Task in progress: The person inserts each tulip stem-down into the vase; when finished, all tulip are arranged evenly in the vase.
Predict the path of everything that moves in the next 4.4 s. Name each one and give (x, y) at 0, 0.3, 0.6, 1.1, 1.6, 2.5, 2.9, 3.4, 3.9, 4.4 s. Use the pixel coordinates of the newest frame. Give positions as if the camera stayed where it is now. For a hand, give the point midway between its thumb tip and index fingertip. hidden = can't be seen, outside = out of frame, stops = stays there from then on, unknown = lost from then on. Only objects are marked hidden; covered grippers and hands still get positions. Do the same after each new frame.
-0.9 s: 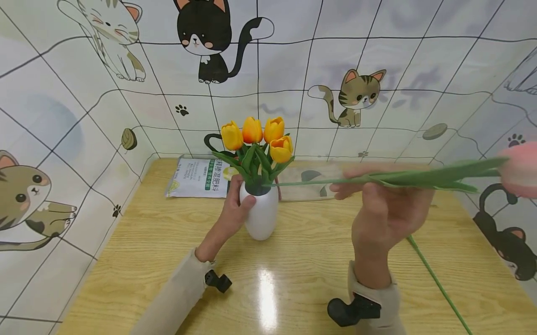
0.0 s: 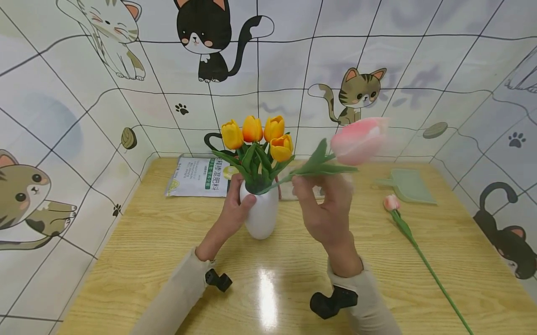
pink tulip with green stem: (326, 161) (288, 164) (263, 167) (245, 169) (247, 169) (249, 173) stops
right hand: (300, 176) (277, 183) (264, 189) (256, 190) (257, 193) (261, 203) (263, 202) (312, 199) (404, 218) (421, 237)

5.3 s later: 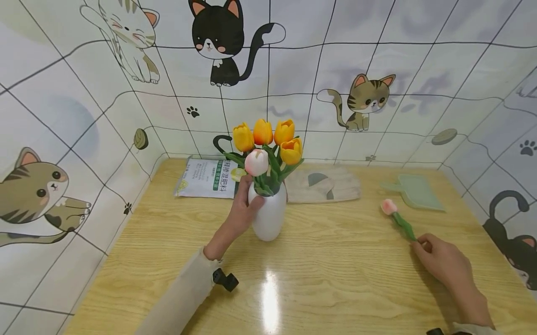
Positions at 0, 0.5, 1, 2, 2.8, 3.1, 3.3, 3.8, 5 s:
pink tulip with green stem: (418, 247) (398, 233) (369, 209) (326, 150) (410, 169) hidden hidden (374, 166) (292, 164)
right hand: (418, 242) (399, 230) (370, 209) (332, 162) (425, 171) (421, 181) (411, 183) (359, 177) (285, 184)

